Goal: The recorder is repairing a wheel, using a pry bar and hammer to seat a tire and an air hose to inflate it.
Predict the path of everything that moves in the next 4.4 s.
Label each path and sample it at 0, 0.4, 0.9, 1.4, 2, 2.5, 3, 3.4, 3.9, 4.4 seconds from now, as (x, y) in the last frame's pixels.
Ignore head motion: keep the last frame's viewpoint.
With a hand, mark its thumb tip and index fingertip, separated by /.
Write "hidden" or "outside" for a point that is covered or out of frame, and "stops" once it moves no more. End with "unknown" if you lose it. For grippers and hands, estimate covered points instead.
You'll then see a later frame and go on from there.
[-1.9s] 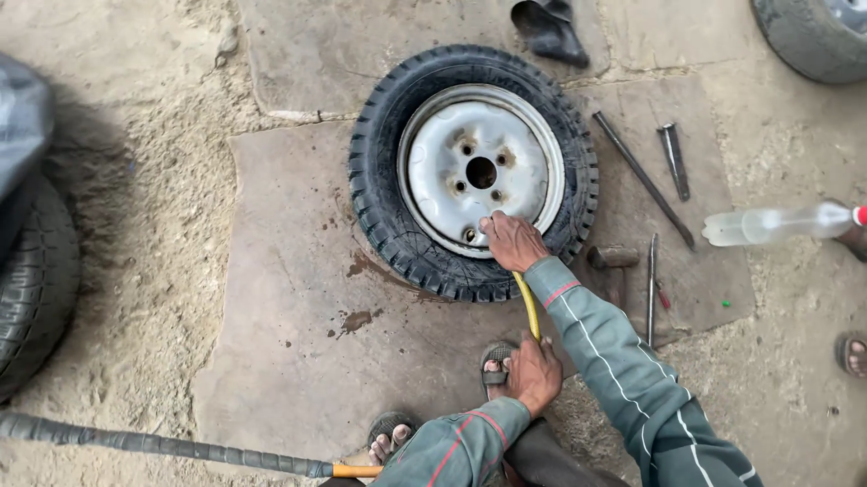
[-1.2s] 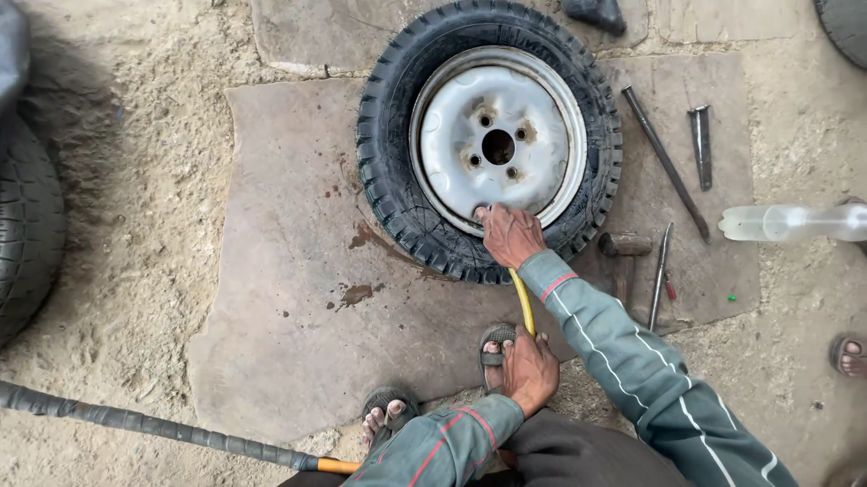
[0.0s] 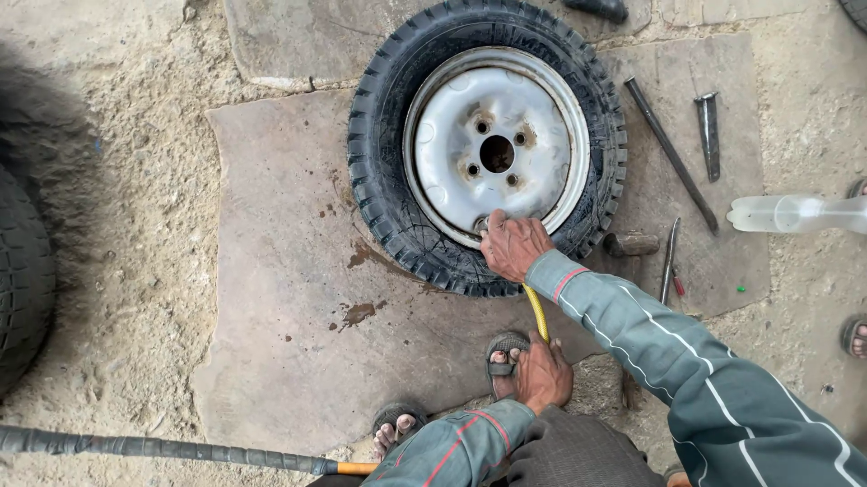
yellow air hose: (538, 313) (540, 315) (538, 322) (536, 323) (536, 324) (535, 325) stops
left hand: (557, 340)/(540, 340) (557, 342)/(542, 343) (553, 348)/(540, 349) (553, 350)/(536, 344) (553, 350)/(536, 345) (551, 351)/(531, 341) stops

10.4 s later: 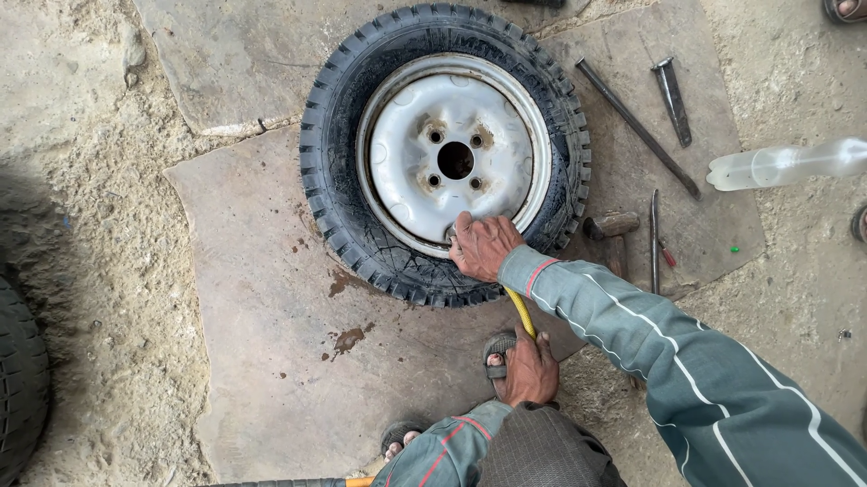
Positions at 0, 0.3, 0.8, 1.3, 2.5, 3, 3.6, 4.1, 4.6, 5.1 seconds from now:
yellow air hose: (523, 311) (524, 312) (523, 312) (521, 310) (518, 311) (514, 313) (514, 301) (504, 298) (503, 290) (507, 297)
left hand: (543, 334)/(522, 327) (544, 335)/(526, 329) (545, 334)/(530, 333) (543, 333)/(527, 328) (540, 337)/(517, 328) (536, 336)/(517, 326) (531, 324)/(505, 308) (517, 291)/(511, 277) (509, 286)/(515, 289) (513, 295)/(517, 290)
right hand: (460, 250)/(470, 219) (460, 248)/(470, 217) (459, 245)/(473, 225) (458, 245)/(467, 217) (451, 239)/(462, 213) (455, 245)/(467, 216) (458, 228)/(470, 197) (463, 257)/(479, 221) (465, 249)/(479, 214) (465, 244)/(485, 221)

